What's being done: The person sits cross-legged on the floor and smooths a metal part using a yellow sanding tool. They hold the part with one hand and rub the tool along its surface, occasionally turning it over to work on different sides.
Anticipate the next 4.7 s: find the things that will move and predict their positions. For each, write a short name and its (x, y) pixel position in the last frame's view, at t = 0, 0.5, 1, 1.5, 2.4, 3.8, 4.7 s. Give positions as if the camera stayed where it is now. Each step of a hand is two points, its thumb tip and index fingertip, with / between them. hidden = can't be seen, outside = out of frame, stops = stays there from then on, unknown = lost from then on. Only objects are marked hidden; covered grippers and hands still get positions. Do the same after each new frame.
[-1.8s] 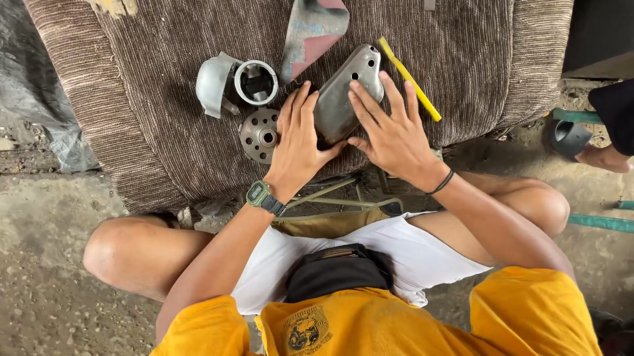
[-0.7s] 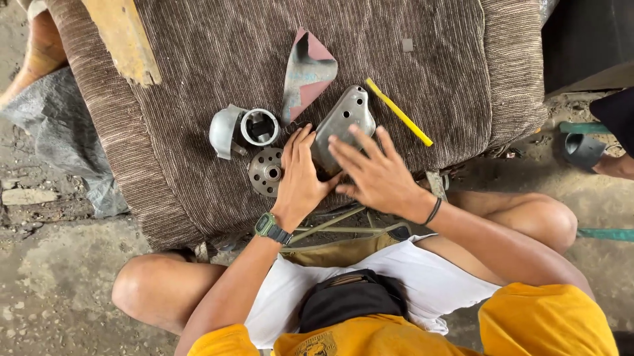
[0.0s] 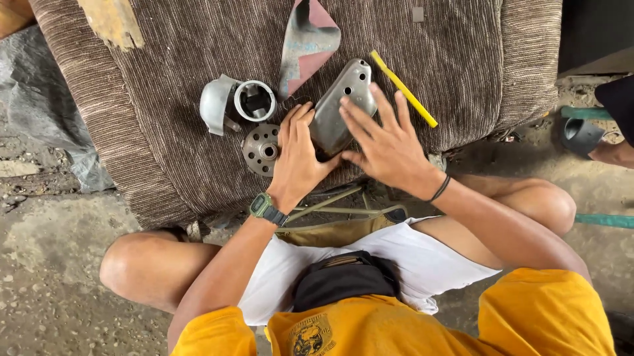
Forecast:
metal cover with holes: (339, 107) (338, 107) (342, 104) (341, 107) (349, 107) (350, 116) (350, 114)
left hand: (342, 158)/(314, 114) (344, 159)/(314, 114) (339, 158)/(314, 115) (339, 158)/(318, 117) (329, 153)/(321, 117) (329, 153)/(330, 128) (337, 156)/(322, 123)
right hand: (341, 157)/(341, 111) (333, 160)/(332, 112) (327, 175)/(322, 129) (335, 158)/(336, 107) (347, 153)/(349, 104) (366, 119)/(374, 79) (364, 121)/(363, 88)

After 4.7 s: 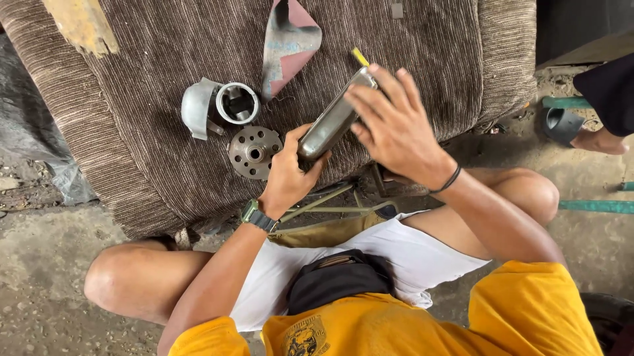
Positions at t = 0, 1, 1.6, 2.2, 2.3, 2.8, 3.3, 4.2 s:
right hand: (350, 122)/(347, 89) (363, 108)/(356, 88) (369, 101)/(362, 80) (362, 113)/(352, 90) (349, 129)/(339, 106) (355, 120)/(346, 97) (359, 106)/(353, 89) (334, 112)/(338, 104)

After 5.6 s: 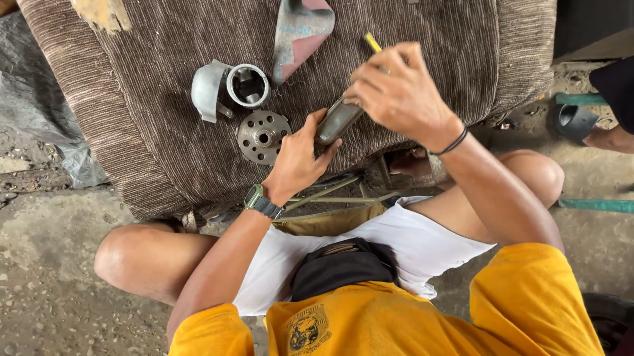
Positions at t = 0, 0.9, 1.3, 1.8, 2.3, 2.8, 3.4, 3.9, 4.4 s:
metal cover with holes: (347, 107) (322, 114) (323, 109) stops
left hand: (335, 143)/(324, 111) (324, 104)/(301, 63) (358, 147)/(301, 85) (352, 146)/(301, 88) (353, 147)/(305, 89) stops
right hand: (351, 86)/(347, 83) (351, 117)/(356, 111) (354, 122)/(358, 117) (350, 125)/(355, 120) (348, 116)/(355, 114) (354, 130)/(358, 124) (353, 125)/(357, 118) (352, 131)/(360, 127) (348, 123)/(358, 120)

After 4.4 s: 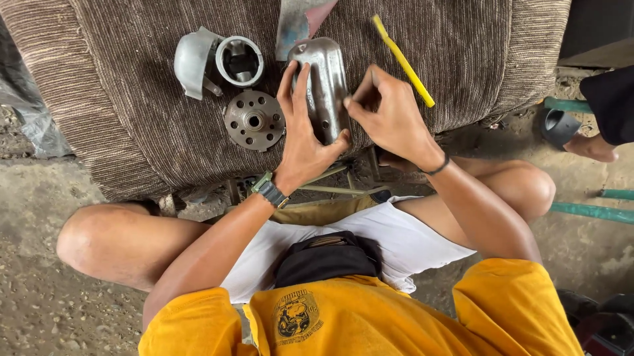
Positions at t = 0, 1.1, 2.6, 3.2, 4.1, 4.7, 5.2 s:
metal cover with holes: (324, 89) (322, 88) (342, 87) (344, 85) (344, 88) (336, 94) (339, 88)
left hand: (347, 134)/(307, 65) (344, 132)/(305, 67) (326, 105)/(323, 109) (318, 107)/(323, 117) (320, 106)/(323, 121) (338, 119)/(324, 117) (335, 118)/(322, 109)
right hand: (349, 106)/(360, 104) (343, 82)/(356, 82) (365, 85)/(366, 76) (359, 85)/(359, 70) (353, 73)/(357, 68) (339, 81)/(338, 74) (355, 53)/(361, 49)

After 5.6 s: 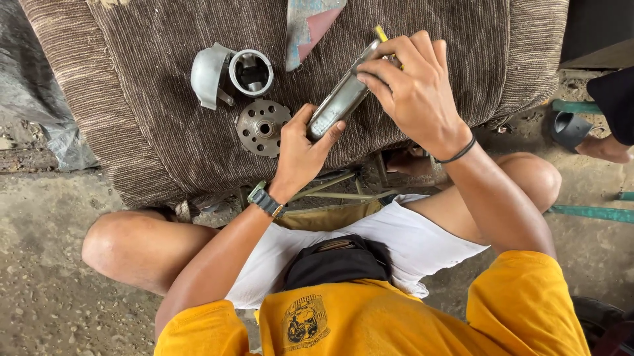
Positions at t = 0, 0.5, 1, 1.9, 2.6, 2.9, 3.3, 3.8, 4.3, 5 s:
right hand: (360, 75)/(362, 69) (354, 82)/(354, 69) (338, 114)/(329, 91) (332, 124)/(322, 101) (334, 125)/(321, 103) (338, 116)/(328, 92) (329, 121)/(320, 101) (346, 96)/(335, 71) (340, 105)/(329, 85) (340, 105)/(329, 84)

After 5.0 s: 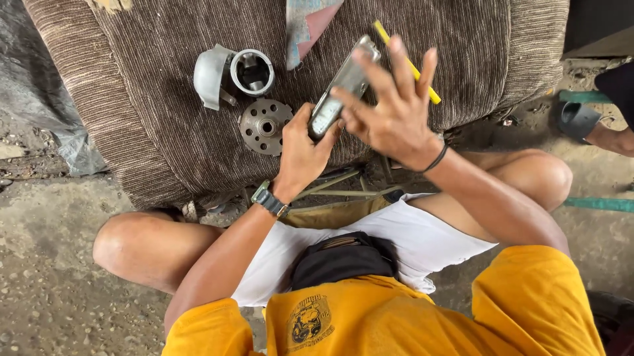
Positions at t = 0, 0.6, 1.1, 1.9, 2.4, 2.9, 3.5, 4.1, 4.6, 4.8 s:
right hand: (340, 103)/(328, 82) (331, 116)/(318, 96) (346, 90)/(336, 72) (328, 120)/(317, 100) (331, 122)/(320, 100) (346, 97)/(334, 74) (344, 98)/(336, 76) (338, 99)/(346, 90) (344, 88)/(342, 83) (347, 88)/(341, 82)

